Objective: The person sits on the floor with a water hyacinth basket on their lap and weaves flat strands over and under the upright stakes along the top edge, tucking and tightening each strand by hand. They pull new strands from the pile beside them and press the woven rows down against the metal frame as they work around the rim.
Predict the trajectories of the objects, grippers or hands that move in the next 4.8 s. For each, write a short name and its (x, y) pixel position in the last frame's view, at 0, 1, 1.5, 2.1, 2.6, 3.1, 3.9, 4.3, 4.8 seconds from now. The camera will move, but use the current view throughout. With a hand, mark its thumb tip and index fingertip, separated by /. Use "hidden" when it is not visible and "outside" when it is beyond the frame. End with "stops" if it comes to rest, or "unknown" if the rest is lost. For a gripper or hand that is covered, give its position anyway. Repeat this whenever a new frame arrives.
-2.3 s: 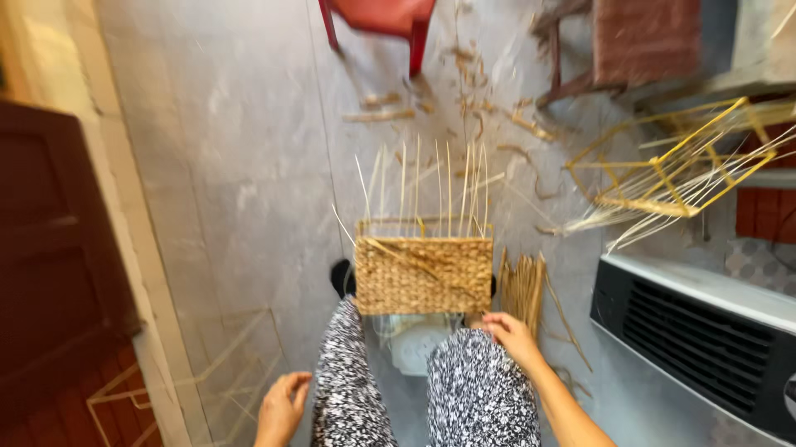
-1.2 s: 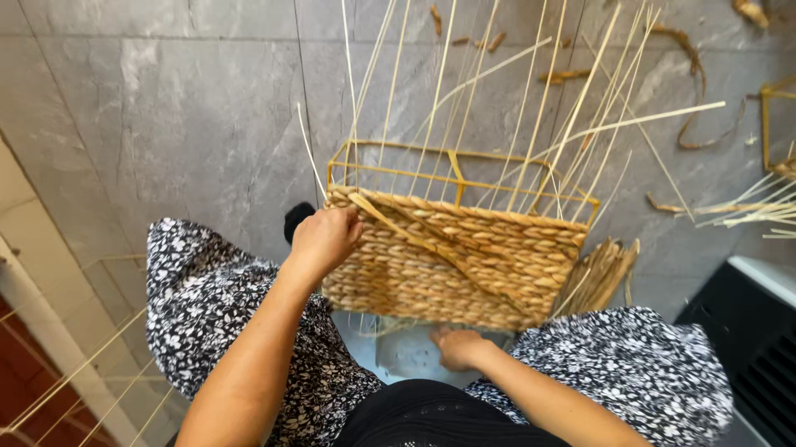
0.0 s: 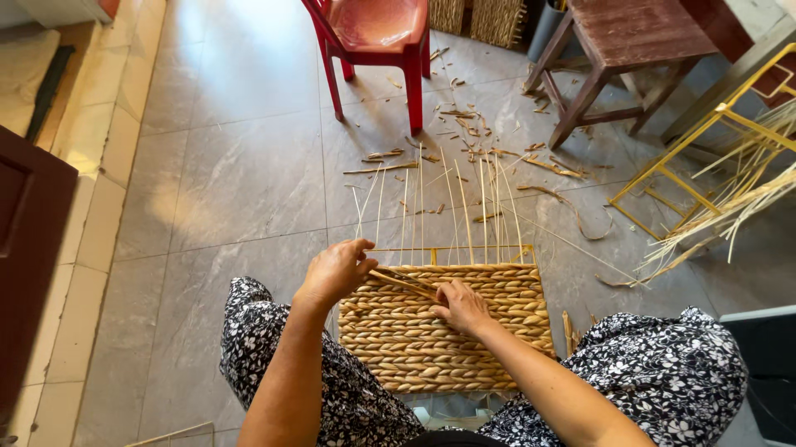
woven water hyacinth basket with yellow metal frame: (445, 323) (435, 290) (445, 319) (469, 364) (481, 386) stops
golden water hyacinth strand: (410, 288) (414, 273) (425, 300) (415, 311) (435, 288) (439, 244) (463, 278) (496, 322) (504, 325)
left hand: (375, 261)/(370, 245) (423, 336)/(419, 321) (421, 358)/(422, 350) (378, 281)/(372, 273) (393, 306)/(397, 308) (397, 305)/(393, 307) (401, 314)/(402, 314) (406, 304)/(407, 311) (391, 286)/(383, 295)
right hand: (428, 309)/(436, 294) (444, 273)/(448, 269) (462, 310)/(462, 310) (438, 337)/(445, 330) (469, 298)/(461, 298) (418, 304)/(410, 300) (434, 282)/(418, 280) (446, 325)/(451, 317) (446, 330)/(457, 329)

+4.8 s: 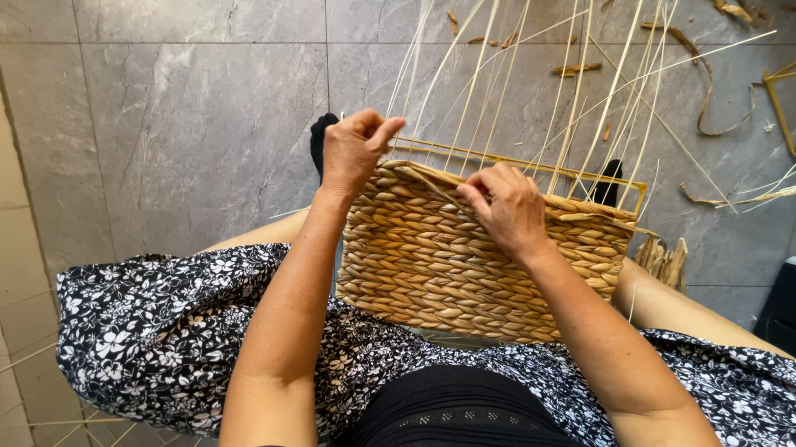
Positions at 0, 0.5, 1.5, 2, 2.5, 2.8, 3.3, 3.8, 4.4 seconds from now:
golden water hyacinth strand: (529, 202) (529, 202) (443, 186) (466, 198) (469, 197) (472, 187) (507, 147) (532, 139) (532, 131)
dark brown water hyacinth strand: (454, 199) (461, 158) (515, 120) (519, 162) (457, 190) stops
left hand: (405, 126)/(392, 133) (424, 165)/(423, 166) (421, 164)/(423, 163) (429, 149)/(431, 160) (429, 144)/(420, 139) (428, 161)/(431, 161) (433, 160)/(429, 160) (433, 159)/(434, 159) (444, 161)/(443, 167)
right hand: (461, 191)/(473, 191) (472, 154)/(466, 150) (448, 159)/(438, 160) (462, 187)/(478, 190) (472, 198)/(484, 196) (477, 195)/(483, 191) (458, 167)/(450, 157) (491, 141)/(486, 144) (484, 187)/(492, 174)

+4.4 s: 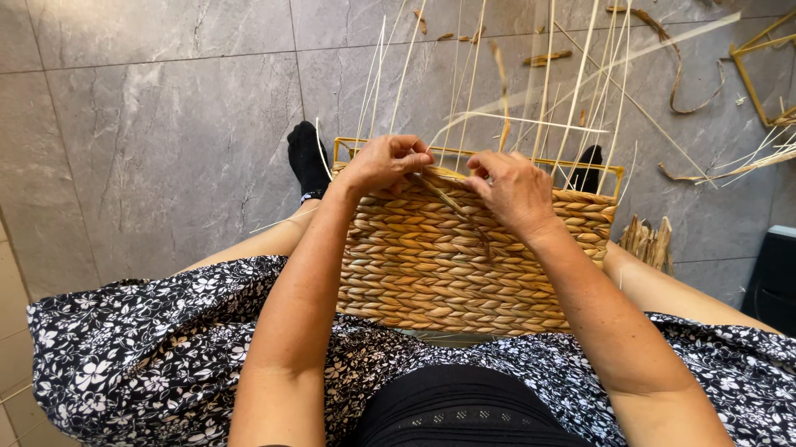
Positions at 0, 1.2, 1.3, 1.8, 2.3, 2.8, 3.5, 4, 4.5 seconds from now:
woven water hyacinth basket with yellow metal frame: (469, 243) (467, 246) (466, 244) (462, 246) (460, 246) (456, 247) (450, 252) (419, 259) (426, 257)
golden water hyacinth strand: (505, 124) (467, 250) stops
dark brown water hyacinth strand: (458, 210) (460, 184) (464, 174) (487, 135) (509, 144) (492, 171) (498, 191) stops
left hand: (427, 159)/(427, 165) (427, 164)/(430, 165) (431, 171)/(433, 170) (424, 168)/(423, 164) (431, 169)/(429, 170) (440, 156)/(440, 166) (344, 106)/(350, 101) (308, 103)/(313, 102) (320, 109)/(325, 108)
right hand: (469, 182)/(476, 168) (473, 193)/(476, 189) (478, 174)/(480, 169) (441, 159)/(438, 155) (468, 161)/(454, 165) (456, 187)/(463, 180) (592, 197)/(591, 204) (615, 232)/(616, 228) (599, 245)/(600, 242)

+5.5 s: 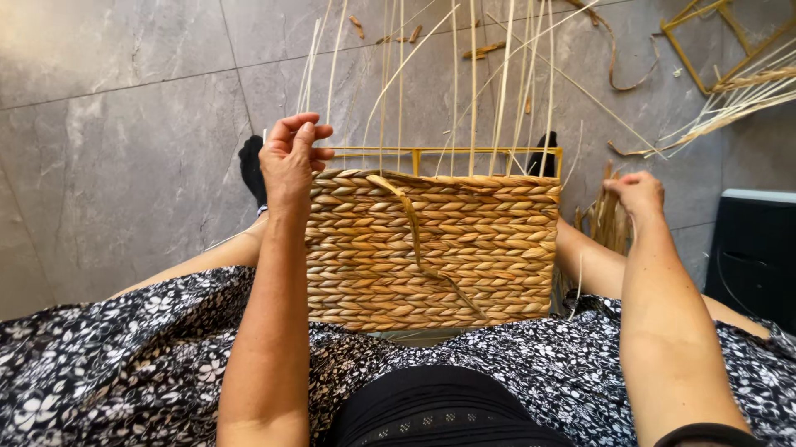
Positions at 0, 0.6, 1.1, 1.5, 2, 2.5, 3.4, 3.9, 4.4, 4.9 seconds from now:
golden water hyacinth strand: (417, 248) (417, 248) (417, 248) (417, 248) (417, 248) (417, 248) (452, 133) (423, 117) (459, 145) (512, 141)
long tan water hyacinth strand: (608, 199) (649, 133) (500, 192) (501, 192) (493, 190) (490, 192) (500, 208) stops
left hand: (308, 122)/(313, 115) (410, 139)/(417, 125) (393, 147)/(394, 149) (394, 169)/(390, 163) (388, 185)/(385, 179) (396, 172)/(387, 168) (409, 161)/(400, 162) (403, 171)/(401, 168) (408, 168)/(407, 169) (414, 163)/(419, 171)
right hand: (598, 176)/(614, 177) (641, 84)/(655, 56) (428, 161)/(431, 156) (418, 174)/(423, 169) (403, 175)/(407, 166) (398, 175)/(405, 173) (429, 164)/(427, 162) (409, 153)/(408, 139) (464, 155)/(456, 160) (446, 179)/(451, 170)

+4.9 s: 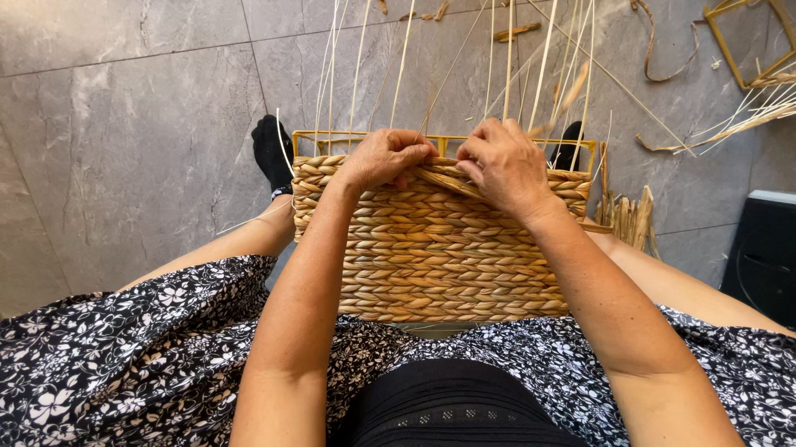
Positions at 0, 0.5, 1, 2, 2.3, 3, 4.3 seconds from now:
golden water hyacinth strand: (535, 130) (454, 171) (451, 188) (444, 223) (445, 227) (470, 221) (470, 221)
long tan water hyacinth strand: (485, 196) (479, 190) (470, 169) (529, 125) (510, 64) (541, 104) (519, 141)
left hand: (427, 149)/(432, 157) (417, 134)/(410, 130) (431, 163)/(433, 161) (434, 162)/(423, 159) (433, 173)/(417, 161) (432, 144)/(427, 148) (438, 138)/(430, 129)
right hand: (460, 167)/(466, 158) (464, 171)/(483, 167) (468, 168)/(480, 160) (471, 156)/(465, 163) (430, 153)/(441, 147) (441, 143)/(437, 139) (448, 138)/(454, 144)

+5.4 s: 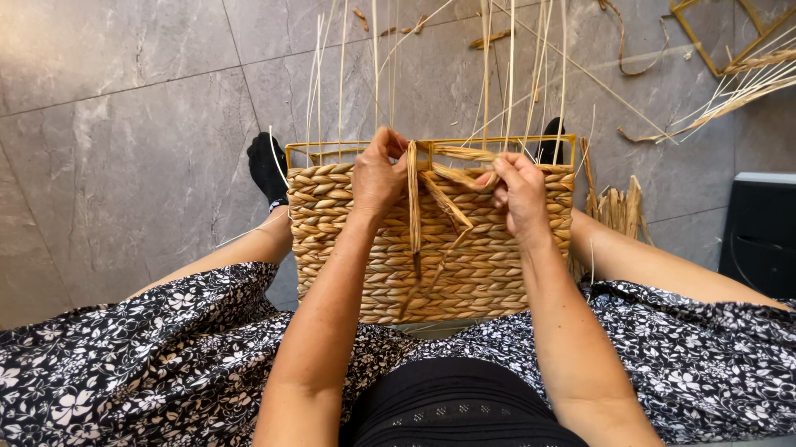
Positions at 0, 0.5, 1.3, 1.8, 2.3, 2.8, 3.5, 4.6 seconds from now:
golden water hyacinth strand: (464, 223) (464, 223) (464, 223) (458, 228) (463, 146) (486, 132) (486, 132) (488, 162)
long tan water hyacinth strand: (479, 168) (503, 177) (577, 180) (544, 172) (544, 172) (544, 172) (544, 172) (488, 188)
left hand: (413, 146)/(400, 148) (402, 140)/(400, 136) (301, 114)/(303, 107) (427, 155)/(432, 148) (443, 165)/(443, 155) (429, 165)/(428, 159) (442, 153)/(434, 150) (440, 151)/(440, 152)
right hand: (496, 157)/(490, 161) (524, 156)/(517, 164) (678, 168)/(662, 169) (447, 204)/(453, 203) (467, 144)/(469, 141) (446, 147)/(451, 149) (506, 133)/(496, 106) (472, 192)/(478, 183)

